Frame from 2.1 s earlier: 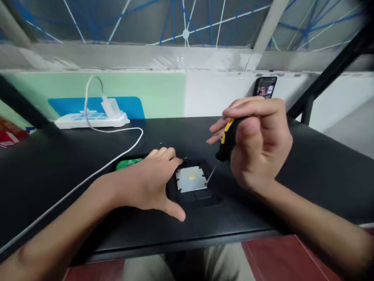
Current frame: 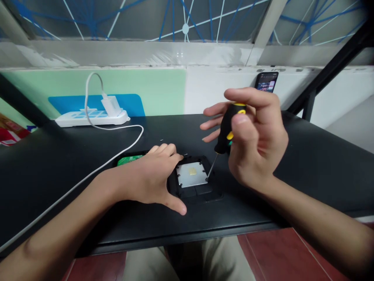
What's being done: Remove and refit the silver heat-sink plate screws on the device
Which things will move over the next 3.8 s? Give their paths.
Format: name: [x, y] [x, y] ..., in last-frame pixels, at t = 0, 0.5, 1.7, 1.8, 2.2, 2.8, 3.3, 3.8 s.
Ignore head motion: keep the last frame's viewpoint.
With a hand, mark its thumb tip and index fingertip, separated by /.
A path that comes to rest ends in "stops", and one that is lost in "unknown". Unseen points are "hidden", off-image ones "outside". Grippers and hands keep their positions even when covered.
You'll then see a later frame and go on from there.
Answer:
black and yellow screwdriver: [225, 137] [220, 137] [211, 122] [212, 122] [218, 121] [217, 128] [209, 132] [208, 133]
left hand: [185, 210]/[185, 165] [184, 209]/[184, 166] [175, 155]/[181, 156] [175, 156]/[183, 156] [174, 155]/[182, 150] [188, 206]/[181, 169] [189, 209]/[184, 170] [191, 208]/[185, 169]
right hand: [236, 117]/[230, 96] [221, 120]/[220, 91] [222, 109]/[226, 101] [223, 109]/[226, 100] [230, 105]/[231, 95] [220, 112]/[229, 89] [196, 134]/[211, 99] [194, 136]/[213, 104]

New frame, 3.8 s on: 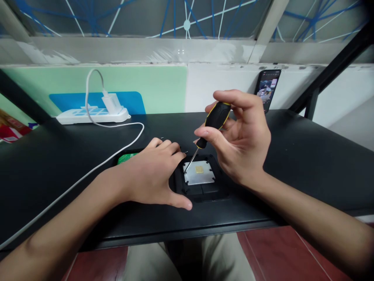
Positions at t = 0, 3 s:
right hand: [195, 132]/[214, 98] [189, 128]/[198, 107]

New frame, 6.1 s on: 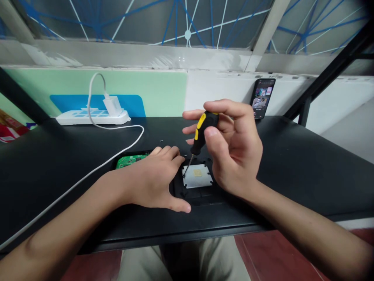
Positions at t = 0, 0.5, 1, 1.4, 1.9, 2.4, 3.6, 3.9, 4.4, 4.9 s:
right hand: [206, 133]/[206, 112] [206, 133]/[207, 111] [190, 147]/[201, 113] [211, 131]/[207, 107] [195, 139]/[206, 108] [192, 148]/[202, 117] [197, 138]/[207, 114] [212, 128]/[209, 107] [212, 125]/[207, 104] [207, 124]/[204, 108]

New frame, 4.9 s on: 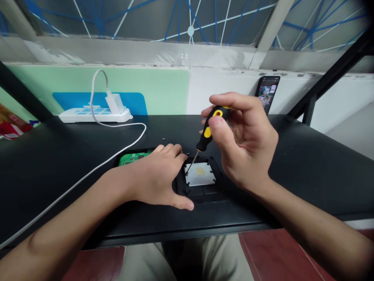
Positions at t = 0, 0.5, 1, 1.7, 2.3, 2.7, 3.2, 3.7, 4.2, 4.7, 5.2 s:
black and yellow screwdriver: [209, 131] [211, 131] [218, 128] [213, 132] [222, 119] [220, 120] [224, 116] [219, 126] [215, 133] [214, 137] [216, 138]
left hand: [191, 205]/[186, 166] [191, 206]/[186, 167] [190, 206]/[188, 169] [191, 205]/[186, 171] [188, 209]/[185, 170] [185, 155]/[187, 147] [189, 162]/[193, 149] [187, 162]/[192, 148] [194, 196]/[191, 158] [188, 210]/[192, 162] [183, 206]/[182, 170]
right hand: [213, 121]/[210, 104] [207, 123]/[214, 105] [222, 108]/[225, 95] [216, 116]/[219, 100] [228, 105]/[235, 93] [224, 106]/[232, 97] [231, 100]/[233, 93] unknown

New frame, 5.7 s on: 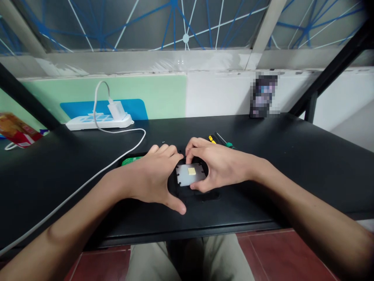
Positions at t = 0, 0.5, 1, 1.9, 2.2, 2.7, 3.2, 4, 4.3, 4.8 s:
silver heat-sink plate with yellow pad: [191, 174] [191, 157] [185, 151] [182, 137] [182, 136] [183, 136] [180, 142] [187, 143] [188, 144] [183, 140]
left hand: [183, 210]/[182, 170] [192, 181]/[183, 139] [182, 161]/[182, 143] [176, 147]/[178, 126] [175, 147]/[176, 125] [174, 147]/[175, 126] [176, 148]/[180, 131] [190, 159]/[189, 129] [190, 160]/[190, 132] [185, 153]/[183, 127]
right hand: [195, 188]/[191, 168] [192, 170]/[189, 150] [187, 163]/[187, 142] [188, 149]/[188, 126] [188, 148]/[189, 124] [189, 149]/[190, 125] [183, 156]/[183, 129] [177, 164]/[179, 139] [178, 162]/[179, 137] [187, 152]/[183, 129]

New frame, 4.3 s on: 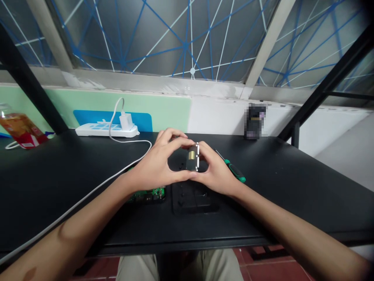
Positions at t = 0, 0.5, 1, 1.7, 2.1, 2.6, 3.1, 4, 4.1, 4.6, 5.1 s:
silver heat-sink plate with yellow pad: [193, 158] [187, 154] [184, 151] [184, 152] [184, 156] [181, 150] [190, 160] [185, 154] stops
left hand: [193, 173]/[195, 147] [188, 166]/[189, 143] [179, 161]/[180, 142] [177, 161]/[179, 143] [181, 164]/[182, 148] [185, 162]/[181, 142] [196, 177]/[193, 150] [187, 167]/[186, 145] [184, 165]/[184, 145] [180, 165]/[180, 147] [181, 166]/[180, 147]
right hand: [183, 174]/[184, 151] [189, 165]/[187, 144] [189, 163]/[189, 141] [188, 165]/[188, 141] [185, 173]/[186, 146] [185, 177]/[188, 139] [181, 181]/[182, 154] [186, 168]/[187, 148] stops

